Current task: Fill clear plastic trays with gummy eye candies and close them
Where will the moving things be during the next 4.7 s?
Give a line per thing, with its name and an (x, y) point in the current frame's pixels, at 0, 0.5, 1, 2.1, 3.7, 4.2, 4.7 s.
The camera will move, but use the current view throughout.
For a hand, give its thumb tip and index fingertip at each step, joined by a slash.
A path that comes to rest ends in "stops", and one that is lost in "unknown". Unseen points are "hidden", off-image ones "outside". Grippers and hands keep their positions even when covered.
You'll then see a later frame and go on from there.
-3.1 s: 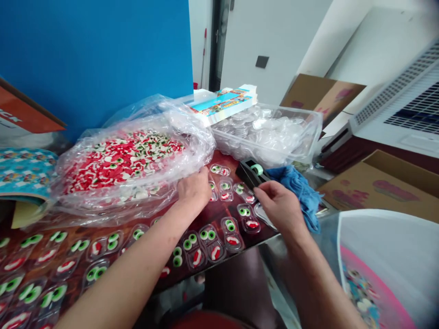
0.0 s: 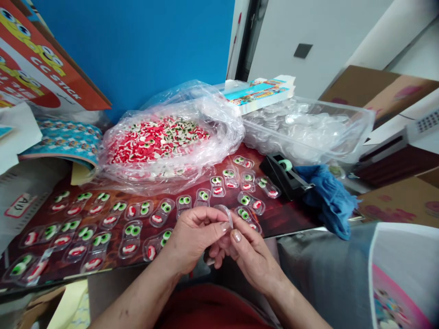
clear plastic tray: (225, 220) (225, 220) (226, 221) (224, 221) (219, 231) (215, 222) (210, 214)
left hand: (230, 223)/(227, 225) (227, 226)/(227, 227) (230, 230)/(228, 231) (223, 231)/(226, 238) (220, 208)/(223, 212) (225, 242)/(219, 196) unknown
right hand: (230, 232)/(217, 209) (229, 235)/(214, 213) (231, 239)/(224, 210) (229, 245)/(220, 212) (230, 231)/(232, 211) (225, 223)/(229, 211) (206, 237)/(204, 248)

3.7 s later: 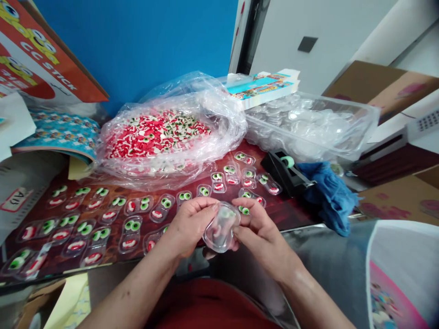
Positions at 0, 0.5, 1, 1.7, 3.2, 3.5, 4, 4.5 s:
clear plastic tray: (222, 227) (218, 218) (212, 210) (223, 217) (219, 224) (219, 224) (219, 221) (216, 218)
left hand: (222, 204)/(225, 208) (228, 238)/(221, 192) unknown
right hand: (232, 227)/(235, 207) (227, 219)/(231, 207) (209, 233)/(206, 244) (220, 234)/(221, 244) (227, 249)/(216, 213) (226, 248)/(215, 210) (223, 245)/(218, 209) (219, 243)/(213, 211)

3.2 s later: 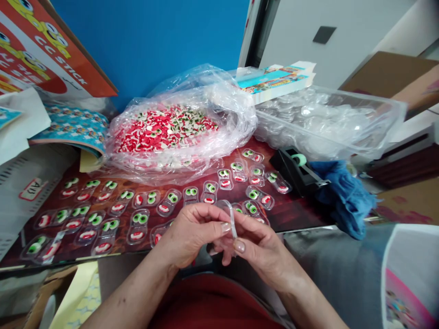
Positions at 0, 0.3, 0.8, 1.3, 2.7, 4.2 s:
clear plastic tray: (228, 220) (228, 220) (228, 217) (225, 214) (243, 207) (244, 218)
left hand: (232, 226)/(230, 225) (231, 226)/(229, 226) (233, 223)/(231, 223) (221, 222)/(226, 228) (238, 221)/(245, 198) (250, 219)/(244, 217)
right hand: (237, 246)/(224, 209) (235, 244)/(224, 207) (233, 241)/(227, 205) (227, 240)/(222, 207) (245, 220)/(237, 192) (254, 225)/(252, 197)

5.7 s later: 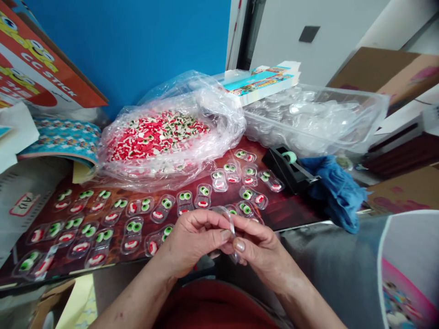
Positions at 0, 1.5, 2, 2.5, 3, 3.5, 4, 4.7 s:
clear plastic tray: (228, 230) (229, 221) (231, 225) (228, 212) (234, 216) (230, 208) (232, 211) (263, 207)
left hand: (231, 234)/(230, 230) (226, 239)/(234, 239) (225, 238)/(232, 236) (227, 230)/(233, 223) (236, 229)/(239, 196) (228, 218)/(239, 201) (238, 234)/(250, 212) (201, 186)/(199, 172)
right hand: (236, 245)/(234, 217) (236, 242)/(222, 219) (236, 238)/(226, 211) (230, 228)/(227, 208) (241, 216)/(242, 194) (235, 217)/(236, 192) (242, 230)/(238, 204) (272, 207)/(270, 194)

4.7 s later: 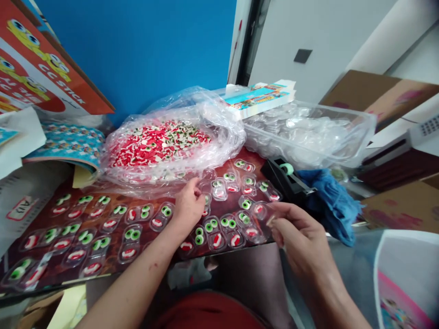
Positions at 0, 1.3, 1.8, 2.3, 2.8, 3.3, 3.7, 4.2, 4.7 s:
clear plastic tray: (262, 218) (219, 235) (231, 228) (224, 220) (217, 218) (217, 218) (217, 219) (216, 219) (214, 217)
left hand: (201, 194)/(200, 180) (228, 217)/(231, 220) (227, 220)/(234, 227) (227, 225)/(222, 225) (225, 229)/(225, 231) (225, 231)/(226, 233) (224, 232)/(226, 232) (224, 230)/(222, 229) (218, 228)/(220, 228)
right hand: (270, 217)/(268, 205) (229, 229)/(229, 211) (239, 222)/(239, 223) (227, 237)/(222, 215) (227, 246)/(218, 220) (228, 246)/(220, 222) (228, 247)/(219, 223) (227, 245)/(220, 220) (226, 244)/(214, 221)

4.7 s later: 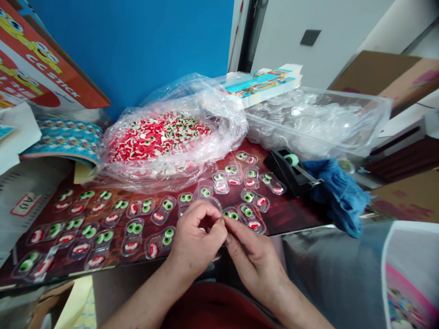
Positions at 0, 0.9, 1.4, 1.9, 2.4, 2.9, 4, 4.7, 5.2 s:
clear plastic tray: (215, 210) (224, 218) (230, 226) (228, 209) (224, 220) (224, 223) (234, 232) (258, 198) (257, 200)
left hand: (220, 221)/(222, 221) (226, 216)/(220, 217) (222, 212)/(223, 222) (228, 229)/(237, 230) (229, 239)/(228, 235) (225, 232)/(224, 228) (235, 230)/(221, 229) (233, 231)/(239, 236) unknown
right hand: (228, 237)/(216, 215) (230, 226)/(228, 207) (242, 229)/(226, 219) (233, 227)/(227, 215) (232, 244)/(225, 215) (230, 246)/(225, 216) (239, 236)/(234, 219) (264, 184)/(260, 183) (293, 113)/(298, 111)

